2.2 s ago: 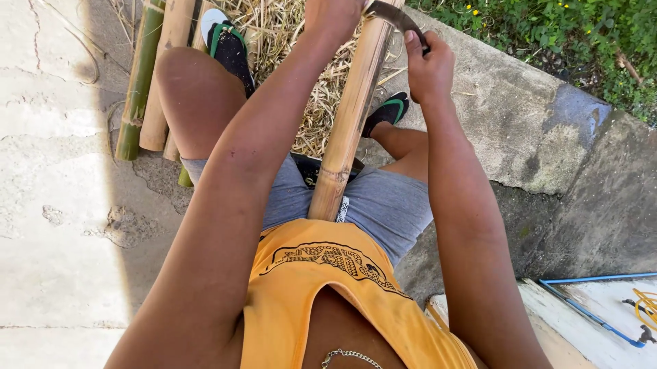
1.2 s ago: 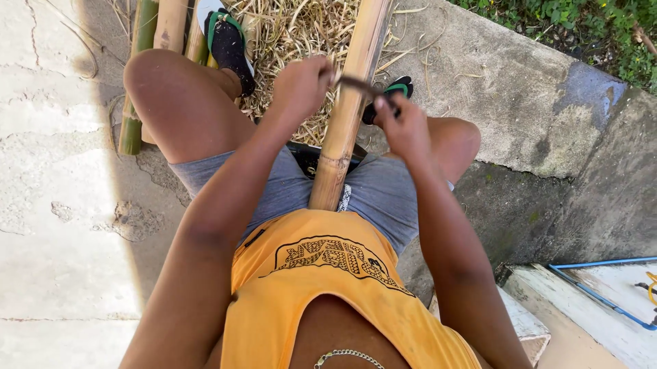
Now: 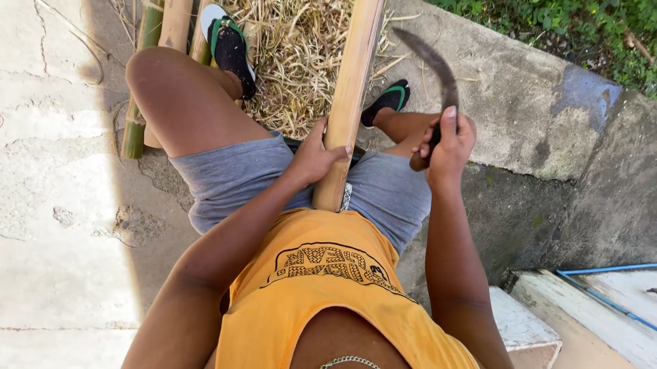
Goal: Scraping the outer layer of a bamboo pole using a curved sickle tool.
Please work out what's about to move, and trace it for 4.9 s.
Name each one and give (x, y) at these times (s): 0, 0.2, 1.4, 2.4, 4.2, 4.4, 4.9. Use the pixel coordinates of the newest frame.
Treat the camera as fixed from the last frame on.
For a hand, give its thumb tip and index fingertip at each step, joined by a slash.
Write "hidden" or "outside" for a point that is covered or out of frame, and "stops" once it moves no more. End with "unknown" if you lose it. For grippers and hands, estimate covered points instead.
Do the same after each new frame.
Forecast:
curved metal sickle: (447, 84) (435, 84) (358, 130) (356, 141) outside outside outside
long tan bamboo pole: (349, 100) (350, 101) (338, 91) stops
left hand: (347, 150)/(330, 115) (357, 154)/(325, 108) (330, 121)/(321, 120) (327, 127)/(319, 132) outside outside outside
right hand: (452, 109)/(435, 124) (446, 108)/(427, 123) (366, 136)/(368, 147) (366, 151)/(374, 161) outside (404, 2)/(399, 29) outside/(408, 6)

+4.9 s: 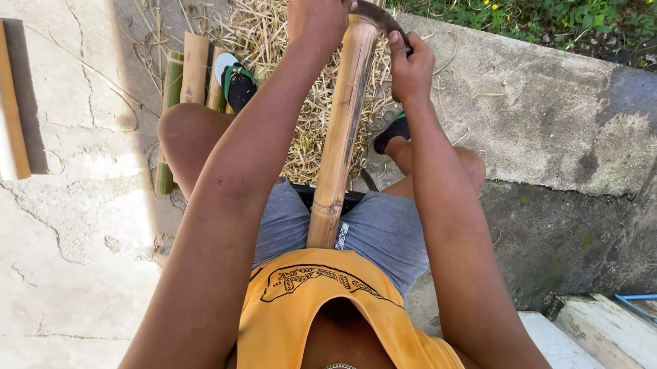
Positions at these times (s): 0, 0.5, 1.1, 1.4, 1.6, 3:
curved metal sickle: (384, 19) (384, 44) (376, 84) (365, 146) (349, 192) (357, 122)
left hand: outside/(345, 1) (355, 30)/(345, 29) (347, 67)/(336, 67) (336, 135)/(323, 139) (319, 181)/(308, 182) (321, 108)/(315, 112)
right hand: (393, 34)/(398, 59) (392, 62)/(394, 82) (382, 94)/(391, 112) (372, 154)/(379, 164) (360, 195)/(364, 199) (365, 131)/(377, 144)

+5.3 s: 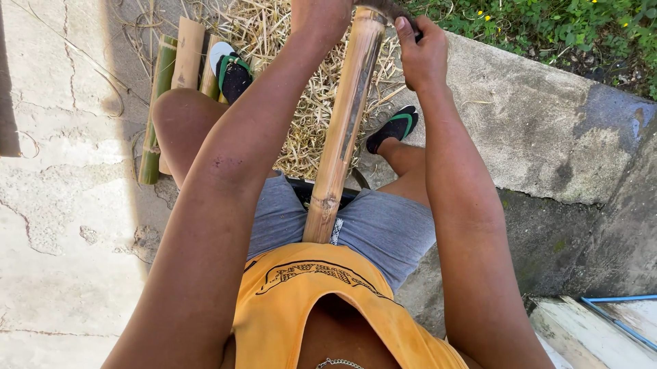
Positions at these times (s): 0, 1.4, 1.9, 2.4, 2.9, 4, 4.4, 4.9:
curved metal sickle: (392, 9) (388, 34) (389, 27) (392, 1) (390, 33) (403, 10) (402, 18) (403, 8)
left hand: outside/(345, 3) outside/(353, 14) outside/(355, 14) outside (348, 3)/(355, 20) outside outside/(369, 10) outside/(368, 0)
right hand: (400, 20)/(408, 43) (425, 36)/(420, 33) (425, 31)/(419, 30) (427, 5)/(421, 0) (431, 34)/(422, 31) (440, 12)/(434, 4) (443, 16)/(435, 12) outside

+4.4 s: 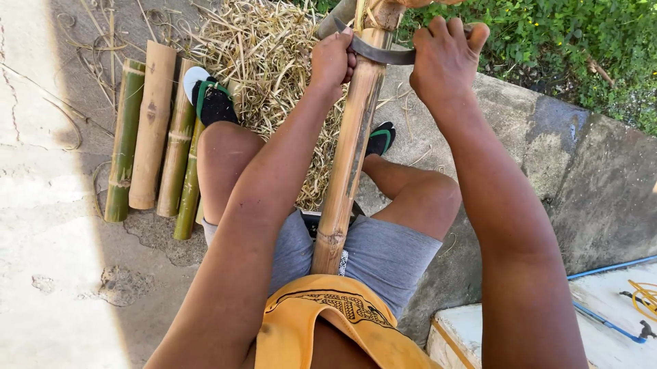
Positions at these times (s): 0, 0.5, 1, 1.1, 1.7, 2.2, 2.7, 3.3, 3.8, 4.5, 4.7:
curved metal sickle: (388, 56) (388, 45) (390, 78) (391, 79) (393, 47) (392, 75) (396, 43) (390, 51) (398, 54) (404, 51) (408, 39)
left hand: (347, 31)/(353, 47) (346, 20)/(350, 35) (350, 39)/(356, 59) (352, 39)/(357, 61) outside/(358, 24) (348, 34)/(354, 57) (351, 2)/(358, 25) (348, 7)/(356, 29) (373, 17)/(351, 14) (381, 24)/(378, 18) (381, 20)/(378, 18)
right hand: (430, 56)/(422, 52) (427, 37)/(424, 37) (419, 82)/(416, 78) (416, 83)/(414, 79) (420, 46)/(417, 39) (417, 75)/(415, 70) (422, 48)/(419, 43) (420, 53)/(416, 47) (403, 77)/(410, 71) (412, 57)/(400, 82) (414, 56)/(402, 76)

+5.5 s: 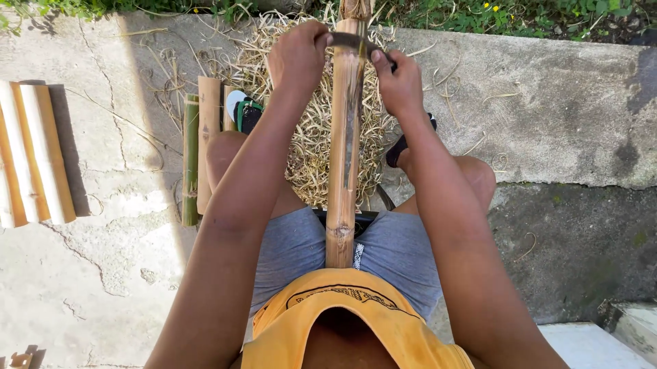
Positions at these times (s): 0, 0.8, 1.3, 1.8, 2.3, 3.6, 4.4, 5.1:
curved metal sickle: (363, 45) (365, 34) (366, 143) (356, 54) (351, 83) (355, 51) (350, 207) (361, 44)
left hand: (328, 38)/(325, 37) (329, 30)/(323, 33) (332, 134)/(326, 138) (324, 55)/(317, 58) (318, 82)/(312, 86) (307, 49)/(302, 54) (318, 204)/(311, 206) (321, 41)/(316, 47)
right hand: (375, 53)/(382, 76) (376, 43)/(389, 61) (376, 145)/(386, 157) (368, 65)/(383, 83) (360, 90)/(379, 102) (361, 58)/(372, 75) (360, 210)/(370, 212) (370, 57)/(370, 75)

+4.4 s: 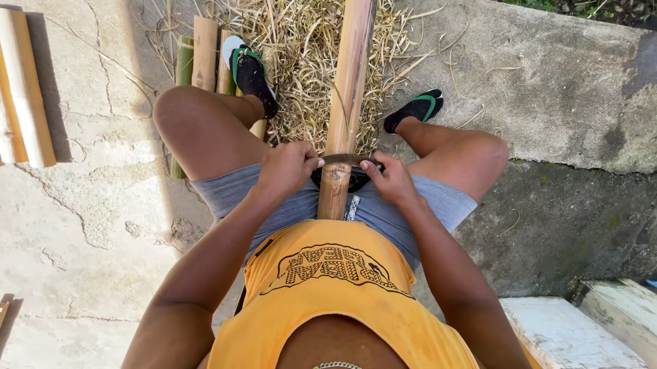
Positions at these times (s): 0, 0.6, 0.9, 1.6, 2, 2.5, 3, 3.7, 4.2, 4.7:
curved metal sickle: (353, 159) outside (378, 5) (370, 106) (365, 105) (373, 22) (358, 161) (388, 100) (375, 30) outside
long tan bamboo pole: (346, 105) (346, 105) (346, 105) (346, 105) (346, 105) (346, 105) (346, 105) (345, 105) (349, 89) (349, 89)
left hand: (321, 151)/(313, 153) outside unknown
right hand: (362, 162)/(372, 168) outside/(385, 22) (389, 19)/(385, 38) (378, 117)/(380, 131) (374, 112)/(382, 123) (381, 30)/(391, 51) (368, 163)/(379, 169) (410, 123)/(397, 140) (384, 43)/(388, 66) (393, 7)/(392, 32)

